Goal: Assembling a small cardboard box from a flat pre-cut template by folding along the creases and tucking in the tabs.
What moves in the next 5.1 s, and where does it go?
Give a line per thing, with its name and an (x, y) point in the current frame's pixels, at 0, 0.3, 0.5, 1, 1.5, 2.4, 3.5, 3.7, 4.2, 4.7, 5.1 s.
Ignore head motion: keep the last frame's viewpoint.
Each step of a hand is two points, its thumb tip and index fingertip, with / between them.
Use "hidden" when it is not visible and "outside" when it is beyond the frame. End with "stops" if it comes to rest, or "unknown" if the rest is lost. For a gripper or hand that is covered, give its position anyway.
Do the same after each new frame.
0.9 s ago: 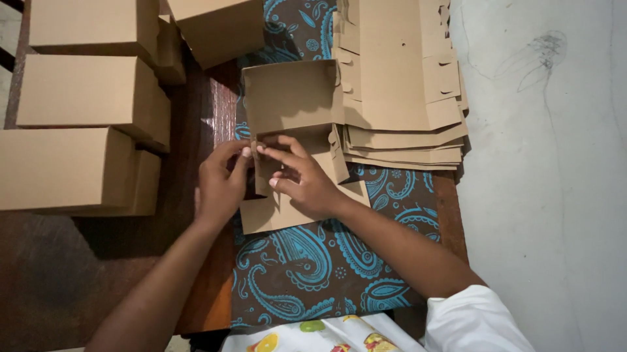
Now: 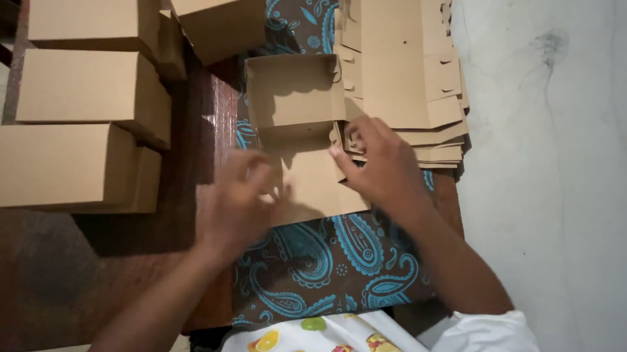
brown cardboard box with scalloped hinged lid: (297, 137) (302, 139) (302, 136) (294, 124) (302, 123) (296, 120) (297, 117) (294, 114) (290, 114) (297, 114) (297, 114)
left hand: (277, 184)/(271, 172) (359, 208)/(352, 195) (345, 204)/(342, 197) (343, 178)/(336, 172) (337, 157)/(336, 153) (339, 162)/(339, 149) (267, 170)/(253, 175) (256, 162)/(248, 164) (252, 164)/(250, 169) (272, 166)/(269, 168) (273, 164)/(270, 168)
right hand: (336, 154)/(344, 135) (354, 164)/(350, 145) (353, 159)/(350, 139) (339, 166)/(345, 135) (338, 167)/(347, 140) (346, 160)/(345, 146) (264, 189)/(266, 189) (274, 194)/(268, 188) (284, 173)/(297, 176) (279, 181)/(273, 162) (284, 173)/(271, 159)

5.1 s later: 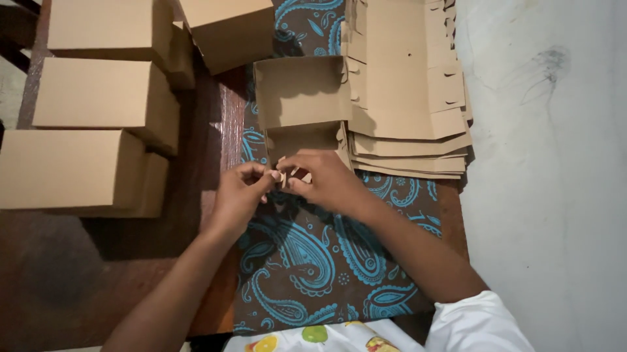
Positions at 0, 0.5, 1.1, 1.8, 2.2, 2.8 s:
brown cardboard box with scalloped hinged lid: (304, 124) (304, 125) (306, 125) (308, 128) (302, 123) (299, 140)
left hand: (279, 173)/(275, 176) (282, 173)/(281, 175) (269, 171)/(271, 171) (277, 175)/(272, 186) (261, 176)/(248, 185) (277, 175)/(254, 173)
right hand: (290, 182)/(277, 168) (288, 183)/(280, 173) (289, 183)/(290, 166) (282, 183)/(273, 169) (348, 111)/(371, 66) (351, 130)/(334, 105)

